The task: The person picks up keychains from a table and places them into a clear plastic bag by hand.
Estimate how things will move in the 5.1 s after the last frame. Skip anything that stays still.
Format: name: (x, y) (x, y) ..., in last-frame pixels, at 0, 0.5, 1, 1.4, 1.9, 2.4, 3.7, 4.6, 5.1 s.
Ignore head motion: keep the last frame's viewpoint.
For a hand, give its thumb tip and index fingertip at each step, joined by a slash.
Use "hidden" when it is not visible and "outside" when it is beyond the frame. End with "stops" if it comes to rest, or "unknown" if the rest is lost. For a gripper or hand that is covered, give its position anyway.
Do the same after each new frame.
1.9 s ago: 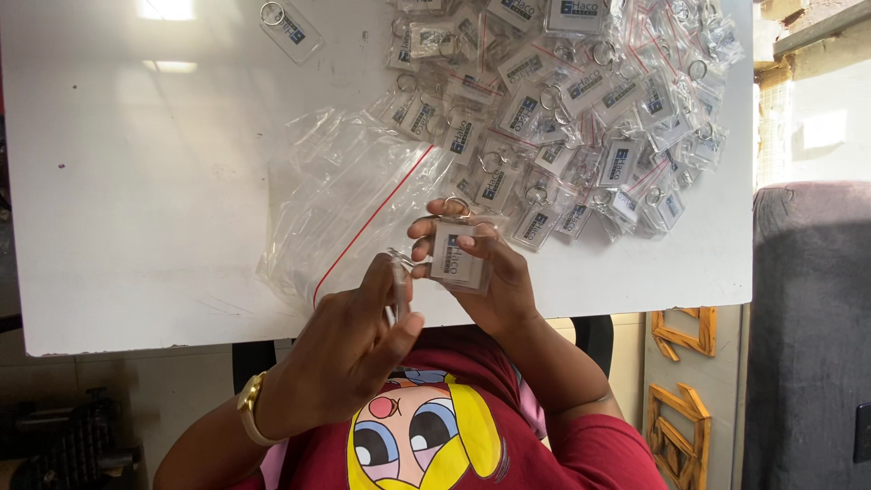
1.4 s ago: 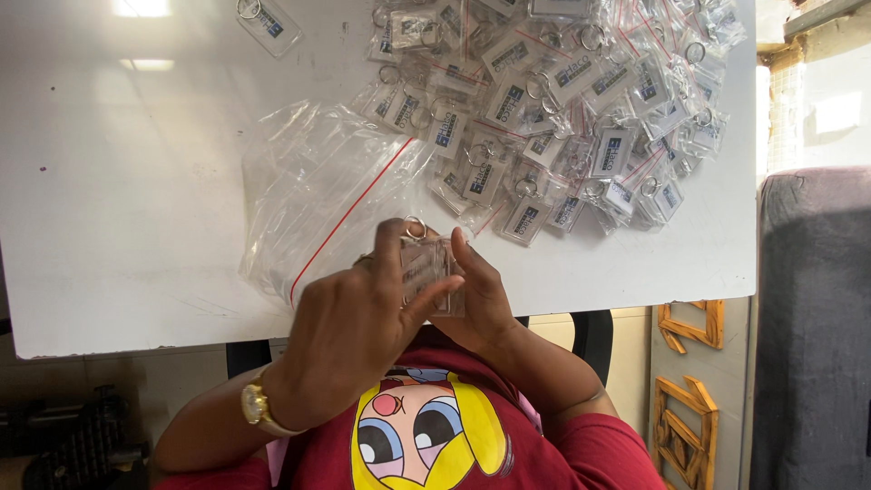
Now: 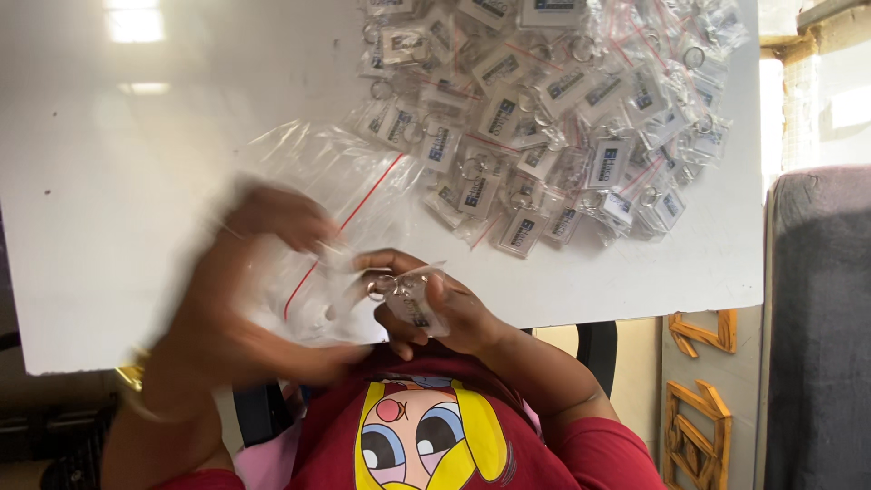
large clear zip bag: (331, 211) (314, 206) (203, 150) (135, 128) (135, 128) (274, 123) (216, 68) stops
bunch of acrylic keychains: (414, 299) (366, 232) (275, 96) stops
bunch of keychains in small pouches: hidden hidden hidden hidden hidden hidden (444, 109) (428, 141) (429, 161)
left hand: (365, 357)/(317, 247) (287, 238)/(276, 187) (173, 179)/(97, 132) (180, 143)/(76, 63) (174, 139)/outside (277, 176)/(223, 112) (464, 125)/(435, 87) (411, 104)/(447, 83) (437, 122)/(462, 107)
right hand: (434, 282)/(353, 269) (347, 258)/(337, 237) (286, 164)/(216, 117) (308, 130)/(344, 73) (274, 100)/(243, 21) (358, 157)/(303, 87) (506, 109)/(555, 63) (533, 56)/(543, 62) (497, 111)/(517, 101)

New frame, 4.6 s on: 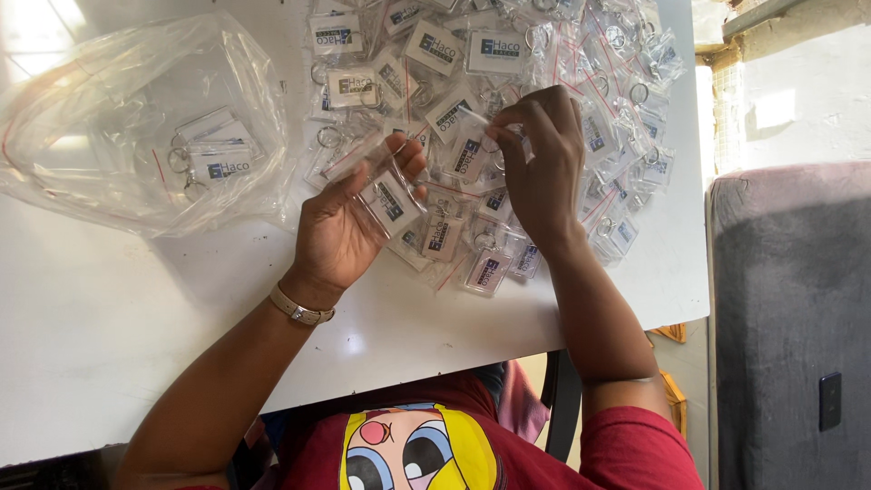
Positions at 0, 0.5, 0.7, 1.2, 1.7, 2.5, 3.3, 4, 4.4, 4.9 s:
bunch of keychains in small pouches: (385, 199) (388, 222) (376, 210) (385, 217) (332, 230) (308, 236) (343, 230) (357, 253) (353, 244) (346, 260)
left hand: (366, 166)/(401, 138) (393, 185)/(418, 163) (373, 172)/(401, 146) (352, 154)/(411, 149) (308, 190)/(351, 149) (303, 201)/(326, 187) (351, 246)/(371, 167) (356, 235)/(367, 203) (352, 232)/(361, 189) (337, 231)/(361, 201)
right hand: (486, 119)/(497, 122) (454, 176)/(473, 165) (440, 229)/(470, 188) (461, 222)/(462, 209) (409, 241)/(418, 217) (378, 206)/(395, 205) (458, 140)/(410, 116) (431, 193)/(437, 181) (379, 261)/(393, 246) (475, 101)/(480, 17)

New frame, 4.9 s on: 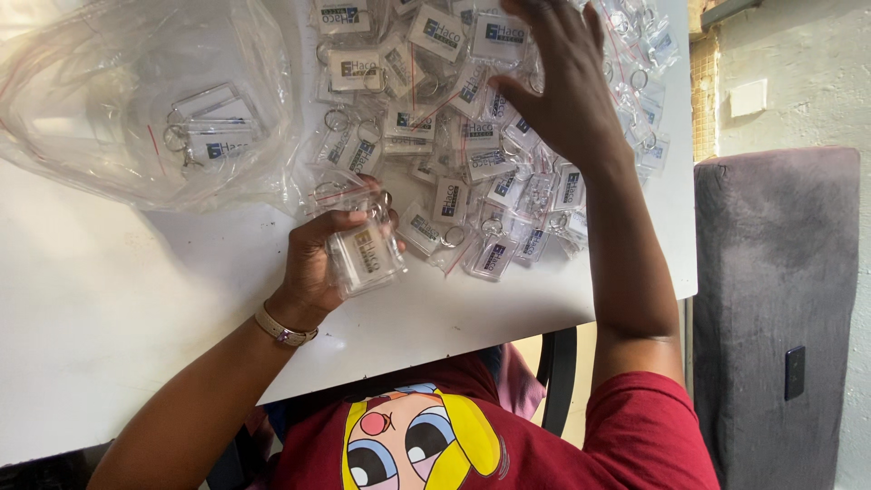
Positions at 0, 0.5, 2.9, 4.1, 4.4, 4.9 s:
bunch of keychains in small pouches: (362, 248) (363, 250) (154, 35) stops
thick stack of keychains in small pouches: hidden hidden hidden hidden (405, 172) (474, 162)
left hand: (357, 219)/(377, 189) (360, 206)/(383, 198) outside (355, 196)/(326, 164) (392, 188)/(373, 189) (381, 207)/(328, 173)
right hand: (491, 88)/(502, 3) (484, 85)/(477, 94) (313, 96)/(307, 102) (411, 202)/(403, 174) (392, 200)/(393, 156) (453, 170)/(453, 160)

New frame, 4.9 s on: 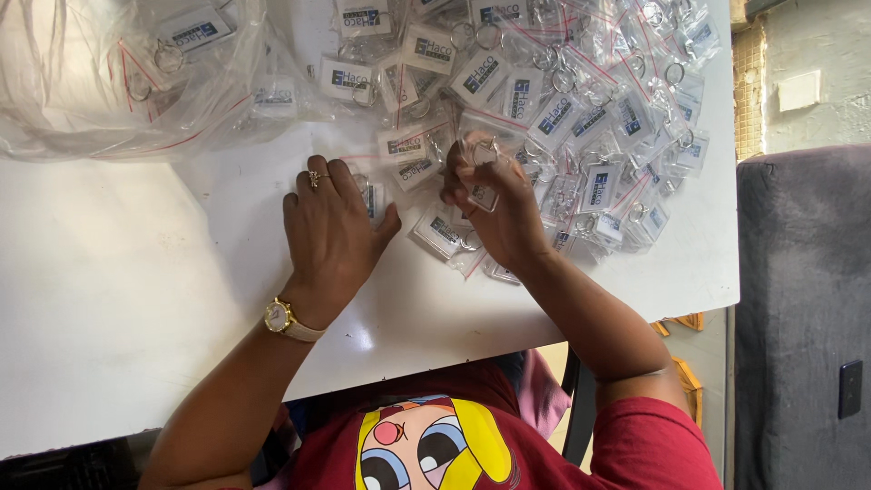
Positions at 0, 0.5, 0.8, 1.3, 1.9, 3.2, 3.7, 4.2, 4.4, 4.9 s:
thick stack of keychains in small pouches: (485, 166) (422, 204) (475, 176) (553, 148) (517, 133) (495, 142) (477, 157) (510, 147) (514, 130) (523, 143)
left hand: (393, 212)/(340, 178) (426, 230)/(396, 174) (406, 190)/(387, 158) (468, 141)/(421, 100) (503, 193)/(466, 149) (462, 120)/(485, 91) (450, 103)/(439, 57) (404, 85)/(418, 60) (470, 126)/(463, 105) (369, 144)/(419, 88)
right hand: (463, 174)/(463, 164) (398, 210)/(395, 171) (476, 165)/(471, 123) (543, 125)/(530, 107) (489, 140)/(485, 119) (453, 159)/(457, 127) (462, 168)/(442, 142) (488, 141)/(479, 119) (479, 148)/(479, 102) (549, 113)/(510, 115)

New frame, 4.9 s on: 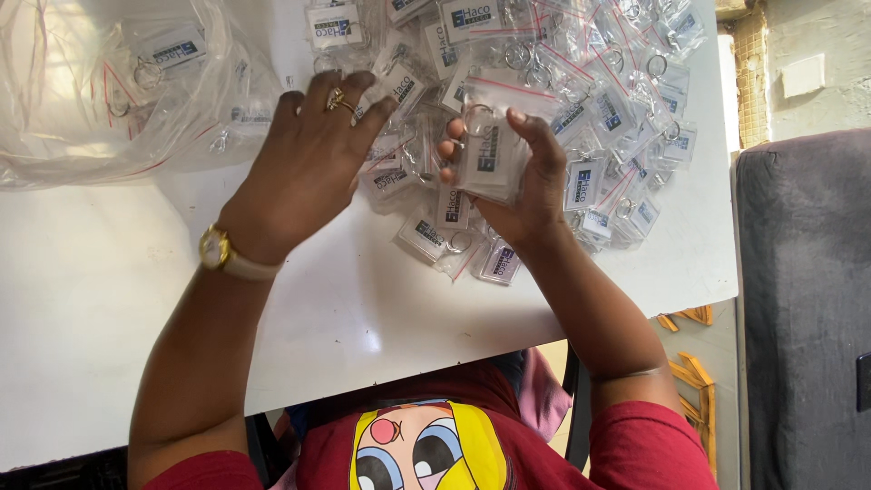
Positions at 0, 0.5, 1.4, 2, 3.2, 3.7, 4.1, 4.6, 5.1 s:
thick stack of keychains in small pouches: (493, 147) (480, 152) (485, 142) (467, 146) (474, 145) (471, 143) (482, 148) (463, 148) (459, 151)
left hand: (344, 154)/(390, 97) (368, 88)/(367, 79) (385, 182)/(378, 132) (460, 186)/(432, 98) (378, 92)/(362, 49) (301, 104)/(309, 81) (451, 165)/(460, 123) (365, 101)/(380, 82) (315, 74)/(315, 45)
right hand: (515, 116)/(479, 119) (451, 148)/(448, 119) (477, 140)/(467, 87) (463, 147)/(440, 122) (480, 142)/(446, 126) (469, 143)/(447, 114) (481, 154)/(447, 132) (471, 166)/(440, 147) (454, 166)/(430, 156)

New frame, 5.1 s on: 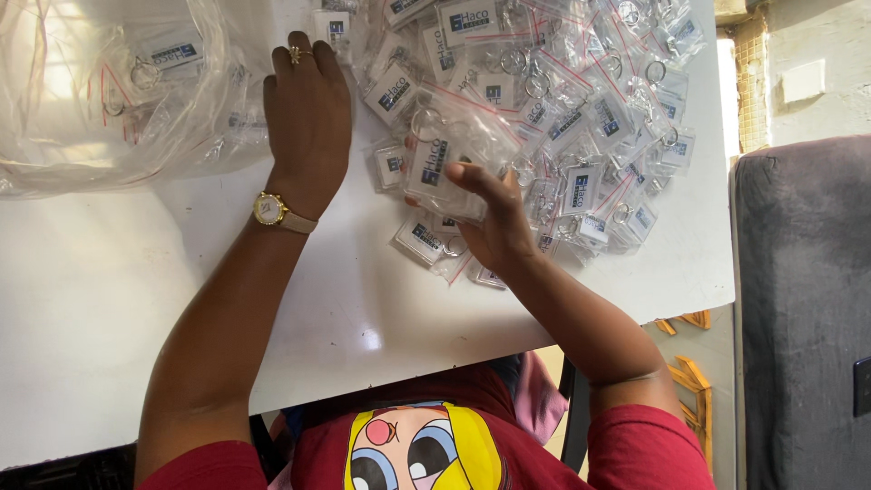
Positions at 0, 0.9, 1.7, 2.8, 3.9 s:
thick stack of keychains in small pouches: (456, 157) (464, 140) (450, 133) (454, 142) (474, 156)
left hand: (314, 77)/(314, 48) (461, 150)/(467, 116) (432, 153)/(434, 86) (435, 156)/(422, 83) (433, 168)/(428, 103)
right hand: (451, 171)/(427, 161) (434, 156)/(451, 132) (440, 180)/(436, 135) (422, 197)/(442, 138) (422, 211)/(441, 142)

